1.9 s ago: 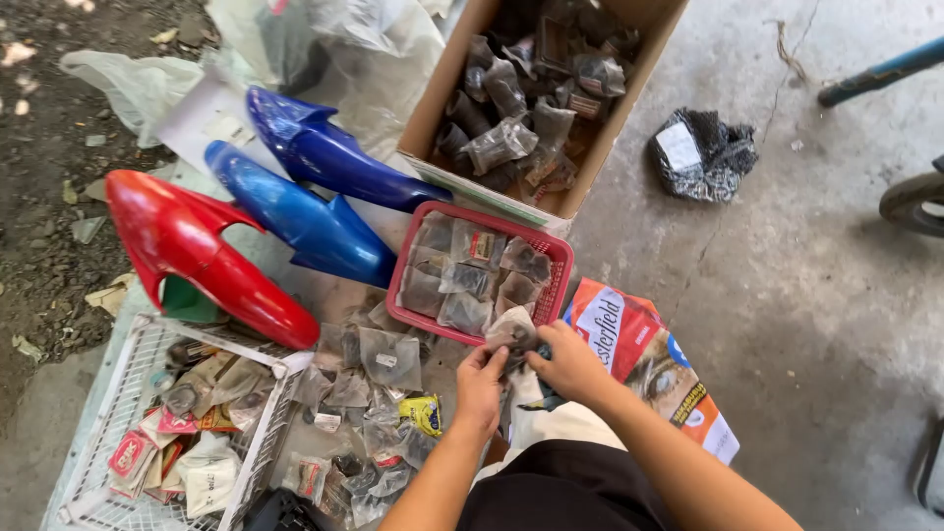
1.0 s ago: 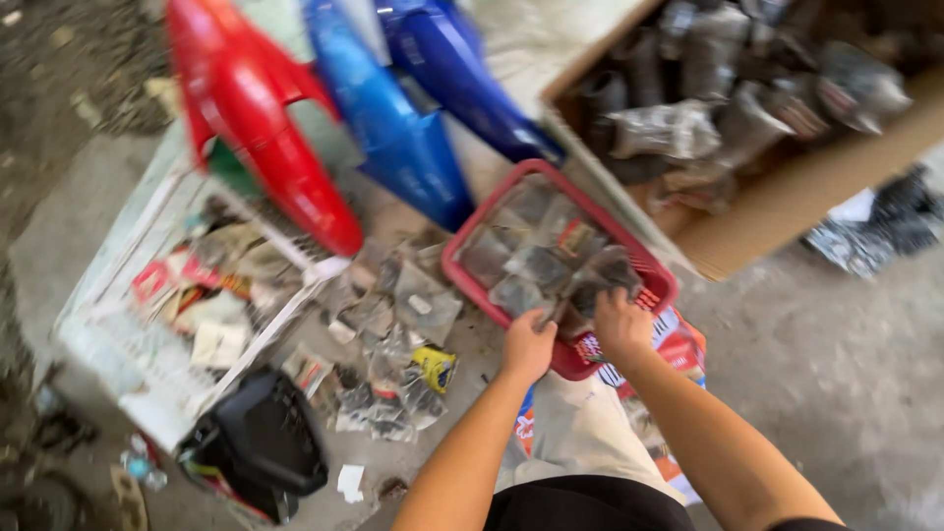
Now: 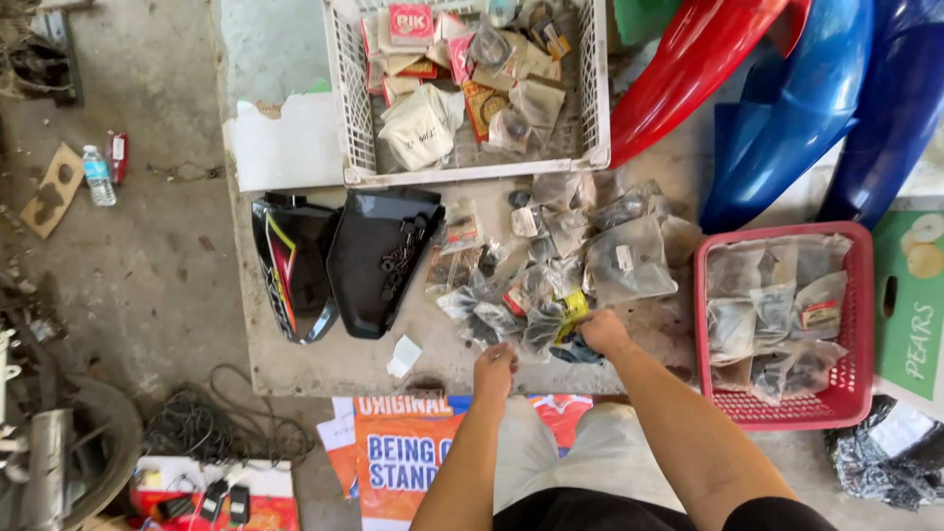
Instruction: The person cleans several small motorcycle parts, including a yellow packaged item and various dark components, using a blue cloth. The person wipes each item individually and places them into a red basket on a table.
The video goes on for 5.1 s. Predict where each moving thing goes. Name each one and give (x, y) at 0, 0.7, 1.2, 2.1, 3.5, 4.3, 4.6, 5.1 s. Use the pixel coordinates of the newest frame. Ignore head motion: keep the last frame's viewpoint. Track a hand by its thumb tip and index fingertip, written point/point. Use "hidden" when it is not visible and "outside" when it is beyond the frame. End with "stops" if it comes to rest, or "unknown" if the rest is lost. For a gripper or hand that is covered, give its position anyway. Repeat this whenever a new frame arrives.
blue cloth: (578, 350) (579, 491) (576, 463) (627, 360) (582, 320) (578, 327) (631, 367) (740, 489)
yellow parts packet: (571, 313) (520, 387) (547, 378) (490, 299) (516, 278) (534, 287) (587, 331) (689, 482)
small black ring: hidden hidden hidden (572, 297) (575, 262) (578, 283) (616, 315) (729, 407)
left hand: (510, 348)/(506, 345) (534, 345)/(551, 322) (537, 348)/(574, 354) (508, 305)/(483, 289) (520, 295)/(505, 287) (529, 295)/(519, 284) (562, 310)/(566, 299) (623, 382)/(639, 369)
right hand: (578, 330)/(574, 326) (540, 442)/(532, 422) (593, 450)/(601, 394) (595, 309)/(601, 309) (576, 268)/(583, 265) (575, 285)/(583, 279) (610, 328)/(617, 310) (734, 425)/(748, 399)

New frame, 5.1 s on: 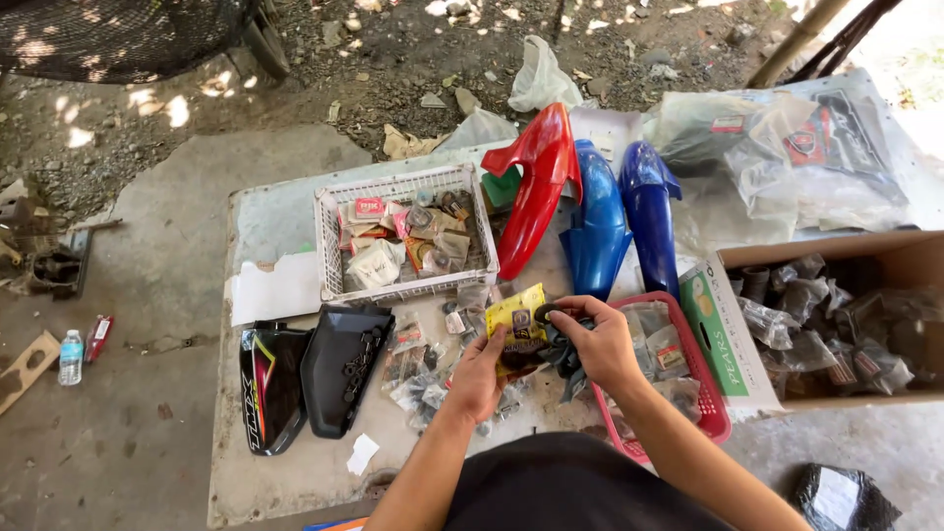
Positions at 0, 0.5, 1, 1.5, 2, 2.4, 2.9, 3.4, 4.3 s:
blue cloth: (566, 363) (556, 378) (555, 368) (553, 358) (552, 348) (482, 379) (550, 291) (478, 335) (482, 330)
yellow parts packet: (521, 327) (529, 341) (507, 338) (502, 352) (492, 343) (496, 324) (521, 356) (502, 347) (511, 333)
left hand: (500, 328)/(514, 332) (531, 335)/(536, 343) (504, 332)/(506, 339) (499, 332)/(504, 335) (506, 343)/(495, 334) (487, 325)/(501, 331) (467, 320)/(521, 317) (453, 315)/(504, 320) (497, 324)/(520, 321)
right hand: (547, 317)/(553, 307) (540, 350)/(535, 342) (529, 380)/(528, 371) (522, 365)/(521, 358) (536, 316)/(542, 304) (487, 379)/(467, 340) (571, 253)/(561, 219) (486, 348)/(480, 318) (501, 363)/(481, 347)

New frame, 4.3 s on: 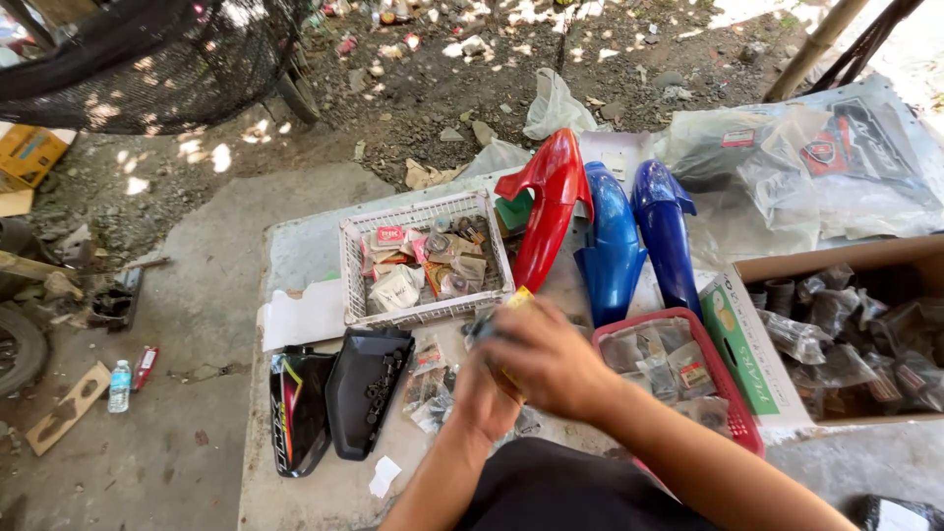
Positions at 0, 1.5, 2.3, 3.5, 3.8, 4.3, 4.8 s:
blue cloth: (484, 330) (534, 287) (553, 405) (647, 466) (638, 469) (569, 450) (498, 413)
yellow parts packet: (515, 336) (515, 356) (514, 352) (687, 428) (683, 428) (711, 421) (711, 421)
large clear bag with white label: hidden hidden (554, 350) (554, 350) (554, 350) (554, 350) (498, 330)
left hand: (501, 328)/(523, 325) (484, 331)/(520, 326) (483, 331)/(510, 334) (671, 415)/(662, 405) (668, 420)/(661, 404) (543, 411)/(539, 410) (490, 440)/(487, 443)
right hand: (504, 362)/(484, 346) (539, 303)/(528, 280) (526, 411)/(529, 359) (671, 448)/(684, 445) (658, 451)/(675, 443) (563, 412)/(561, 409) (491, 382)/(488, 371)

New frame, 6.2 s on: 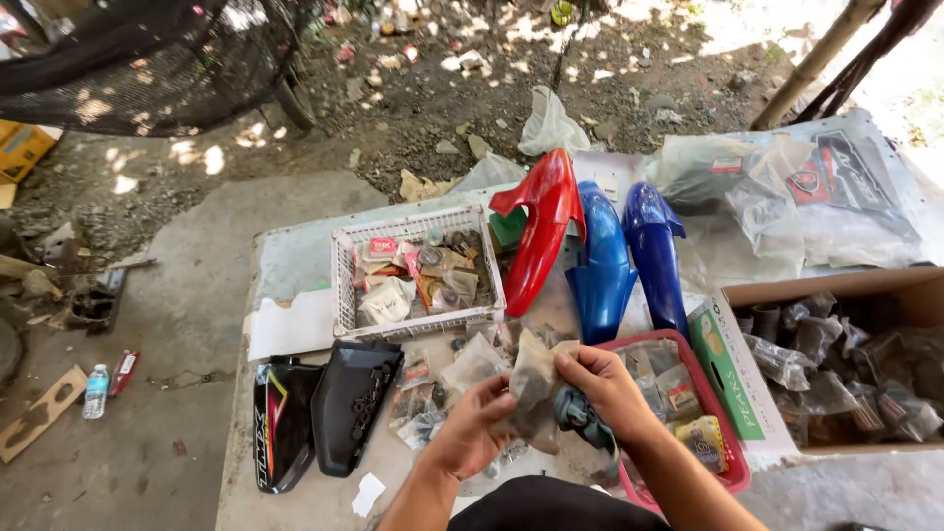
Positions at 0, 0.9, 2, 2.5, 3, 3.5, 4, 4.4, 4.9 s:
blue cloth: (583, 417) (550, 312) (482, 391) (489, 374) (524, 387) (488, 338) (500, 356) (487, 361) (479, 347)
dusty brownish bag of dark parts: (534, 391) (519, 369) (476, 365) (459, 369) (474, 365) (491, 381) (510, 385) (479, 370) (528, 334)
left hand: (513, 401)/(531, 376) (498, 362)/(510, 347) (488, 391)/(507, 382) (465, 349)/(510, 333) (507, 364)/(516, 344) (513, 381)/(505, 342) (519, 408)/(537, 360) (533, 406)/(535, 374) (510, 375)/(524, 338)
right hand: (561, 359)/(546, 370) (558, 289)/(547, 267) (497, 358)/(481, 339) (482, 365)/(478, 330) (499, 341)/(508, 346) (494, 328)/(482, 310) (487, 316)/(504, 341) (478, 353)/(484, 356) (478, 380)/(474, 343)

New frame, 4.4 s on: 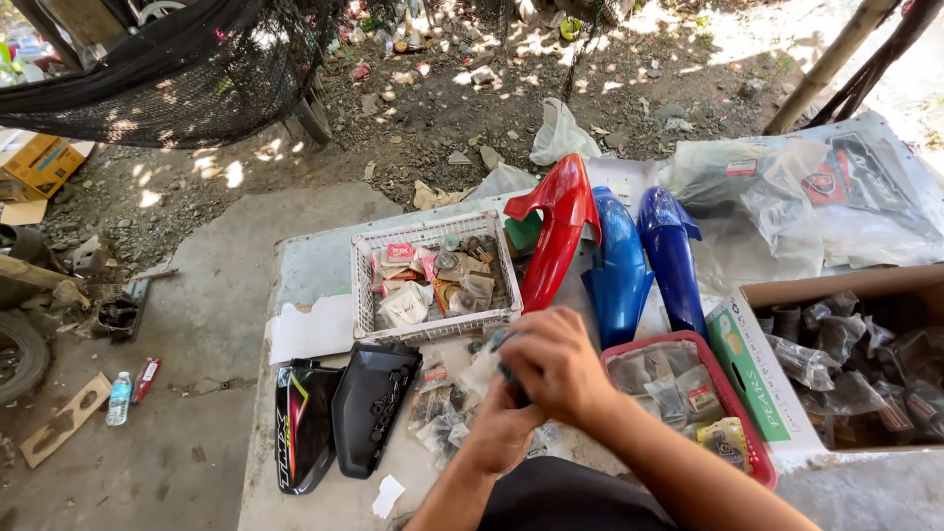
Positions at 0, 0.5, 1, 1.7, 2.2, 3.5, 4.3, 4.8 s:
blue cloth: (509, 363) (501, 348) (489, 332) (569, 414) (566, 365) (500, 360) (510, 366) (554, 362)
dusty brownish bag of dark parts: (499, 375) (547, 339) (536, 323) (526, 334) (508, 365) (496, 374) (519, 407) (546, 362)
left hand: (554, 411)/(554, 378) (529, 379)/(542, 343) (525, 352)/(537, 325) (516, 349)/(508, 307) (495, 343)/(529, 343) (502, 368)/(517, 350) (501, 370)/(524, 369) (529, 361)/(541, 333)
right hand: (500, 354)/(505, 358) (501, 381)/(497, 344) (496, 352)/(480, 333) (554, 345)/(541, 340) (569, 334)/(549, 301) (512, 377)/(496, 333) (528, 387)/(509, 352) (554, 386)/(535, 357)

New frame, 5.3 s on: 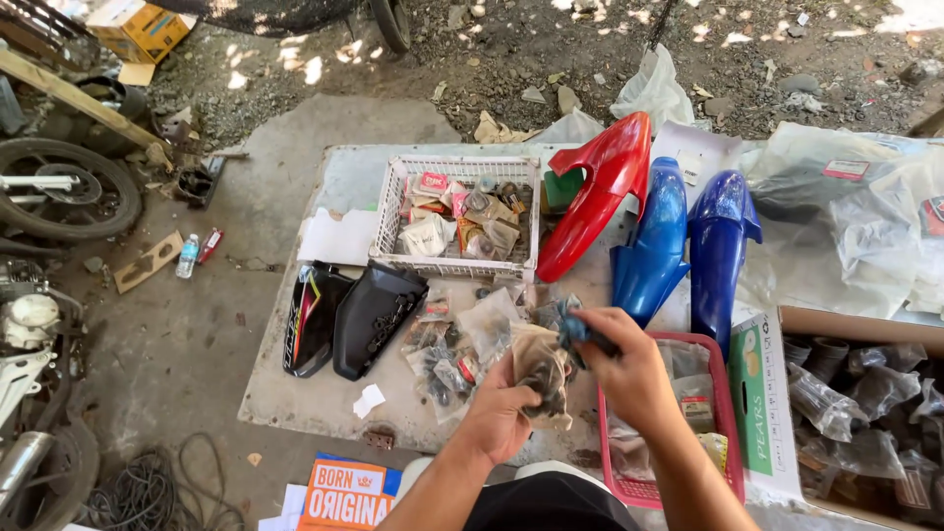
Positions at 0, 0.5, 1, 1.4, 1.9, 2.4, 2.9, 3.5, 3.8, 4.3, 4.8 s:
blue cloth: (578, 330) (529, 374) (549, 342) (566, 332) (532, 374) (569, 337) (516, 388) (514, 381) (515, 387) (551, 296) (508, 357)
dusty brownish bag of dark parts: (541, 375) (534, 407) (537, 405) (536, 395) (528, 409) (532, 388) (514, 346) (491, 330) (486, 329) (503, 347) (493, 337)
left hand: (539, 400)/(543, 338) (546, 412)/(549, 376) (540, 426)/(549, 370) (536, 425)/(544, 365) (540, 413)/(546, 375) (534, 417)/(538, 362) (495, 351)/(503, 348) (465, 323)/(482, 317) (456, 319)/(473, 297) (524, 384)/(507, 346) (513, 392)/(508, 356)
right hand: (579, 348)/(569, 313) (543, 399)/(517, 374) (556, 358)/(538, 335) (570, 349)/(556, 324) (537, 393)/(521, 371) (570, 356)/(561, 328) (525, 406)/(508, 376) (513, 404)/(502, 391) (515, 398)/(497, 381) (558, 315)/(542, 290) (516, 376)/(497, 354)

